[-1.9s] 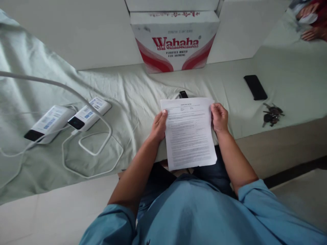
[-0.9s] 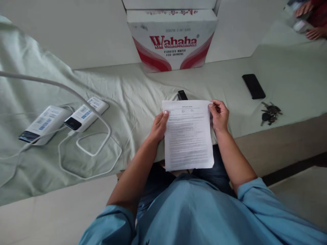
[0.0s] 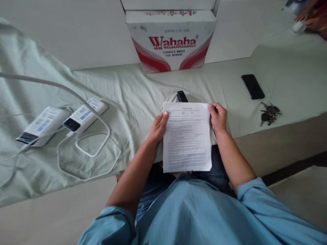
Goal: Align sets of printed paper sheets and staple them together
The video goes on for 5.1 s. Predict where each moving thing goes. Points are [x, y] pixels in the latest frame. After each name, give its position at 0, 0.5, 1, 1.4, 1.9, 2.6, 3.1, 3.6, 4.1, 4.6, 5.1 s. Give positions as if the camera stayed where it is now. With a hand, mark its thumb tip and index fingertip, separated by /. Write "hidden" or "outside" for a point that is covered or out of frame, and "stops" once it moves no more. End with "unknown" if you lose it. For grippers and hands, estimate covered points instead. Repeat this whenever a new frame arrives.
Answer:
stack of printed paper sheets: [187, 137] [185, 140] [187, 142] [195, 144] [200, 143] [200, 140] [201, 139] [199, 145] [190, 121] stops
left hand: [169, 111]/[175, 118] [169, 113]/[176, 121] [173, 114]/[174, 120] [177, 114]/[180, 117] [173, 115]/[177, 116] [170, 113]/[174, 112] [176, 118]/[189, 108] [165, 111]/[169, 107] [176, 113]/[173, 112] [162, 107]/[174, 111] [162, 108]/[174, 108]
right hand: [208, 104]/[208, 109] [196, 108]/[191, 106] [194, 110]/[193, 114] [192, 113]/[192, 117] [197, 110]/[195, 113] [202, 106]/[201, 107] [202, 106]/[200, 108] [210, 111]/[208, 112] [208, 103]/[206, 97] [209, 106]/[209, 110] [210, 107]/[210, 107]

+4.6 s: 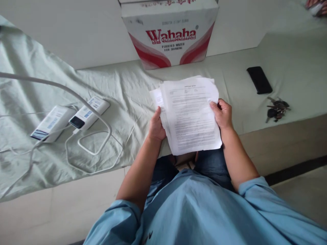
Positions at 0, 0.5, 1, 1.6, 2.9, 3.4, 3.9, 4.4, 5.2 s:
stack of printed paper sheets: [190, 116] [192, 117] [191, 118] [192, 121] [193, 124] [193, 122] [191, 124] stops
left hand: [161, 104]/[174, 108] [162, 105]/[174, 105] [167, 107]/[175, 108] [165, 106]/[172, 109] [165, 107]/[172, 111] [171, 110]/[175, 112] stops
right hand: [210, 102]/[211, 107] [211, 103]/[211, 103] [210, 104]/[210, 104] [208, 104]/[208, 102] [210, 104]/[212, 108] [208, 104]/[210, 109] [207, 107]/[208, 110] stops

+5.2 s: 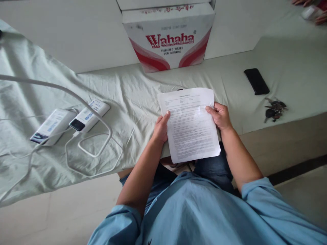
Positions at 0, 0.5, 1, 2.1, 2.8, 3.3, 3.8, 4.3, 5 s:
stack of printed paper sheets: [190, 125] [190, 125] [190, 125] [191, 125] [191, 129] [191, 132] [191, 134] [189, 136] [197, 144]
left hand: [170, 110]/[172, 113] [170, 111]/[172, 114] [170, 111]/[173, 114] [177, 116]/[178, 115] [170, 111]/[174, 117] [173, 112]/[175, 119] [175, 114]/[180, 121] [175, 115]/[180, 122] [176, 113]/[179, 117]
right hand: [205, 109]/[208, 112] [206, 107]/[207, 105] [208, 104]/[209, 105] [210, 103]/[212, 103] [209, 103]/[214, 112] [211, 101]/[209, 104] [201, 101]/[196, 101] [191, 104]/[188, 105] [188, 112]/[188, 116]

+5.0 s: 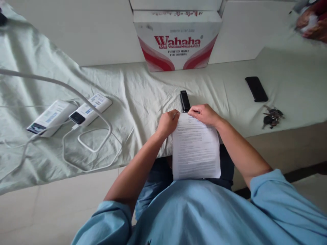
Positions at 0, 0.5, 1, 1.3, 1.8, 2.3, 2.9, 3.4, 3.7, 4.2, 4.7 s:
stack of printed paper sheets: [196, 146] [200, 143] [196, 142] [196, 142] [190, 139] [186, 117] [186, 120] [182, 120] [184, 121] [173, 124] [185, 123]
left hand: [178, 113]/[181, 118] [176, 112]/[177, 116] [172, 115]/[182, 102] [175, 118]/[190, 108] [164, 111]/[169, 111] [173, 114]/[172, 114] [160, 109]/[169, 111] [164, 110]/[166, 111] [167, 115]/[166, 113] [170, 114]/[169, 113] [170, 114]/[169, 113]
right hand: [189, 113]/[190, 117] [194, 110]/[193, 113] [195, 109]/[194, 111] [195, 109]/[194, 112] [197, 109]/[196, 113] [203, 105]/[204, 95] [205, 107]/[207, 112] unknown

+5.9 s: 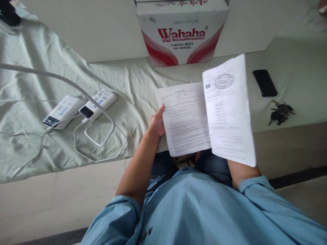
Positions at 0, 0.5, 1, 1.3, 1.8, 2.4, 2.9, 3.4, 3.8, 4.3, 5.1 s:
stack of printed paper sheets: [186, 119] [189, 123] [193, 121] [193, 121] [194, 121] [191, 121] [179, 124] [194, 121] stops
printed paper sheet: hidden [199, 120] hidden hidden hidden [201, 116] [210, 110] hidden hidden hidden hidden

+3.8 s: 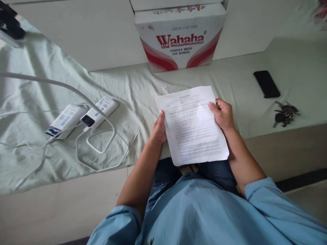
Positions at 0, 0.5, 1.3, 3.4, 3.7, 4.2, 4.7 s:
stack of printed paper sheets: [193, 126] [195, 127] [193, 127] [190, 132] [190, 137] [190, 131] [190, 130]
bunch of keys: [286, 114] [286, 114] [286, 114] [226, 83] [108, 76] [61, 81] [61, 81]
left hand: [162, 109]/[170, 111] [162, 109]/[170, 112] [164, 111]/[169, 112] [169, 113]/[171, 114] [168, 113]/[170, 114] [168, 112]/[171, 113] [166, 111]/[171, 111]
right hand: [207, 102]/[213, 111] [208, 104]/[214, 111] [208, 103]/[214, 110] [220, 74]/[225, 80] [67, 25]/[77, 26] [211, 75]/[213, 82] [205, 108]/[206, 110]

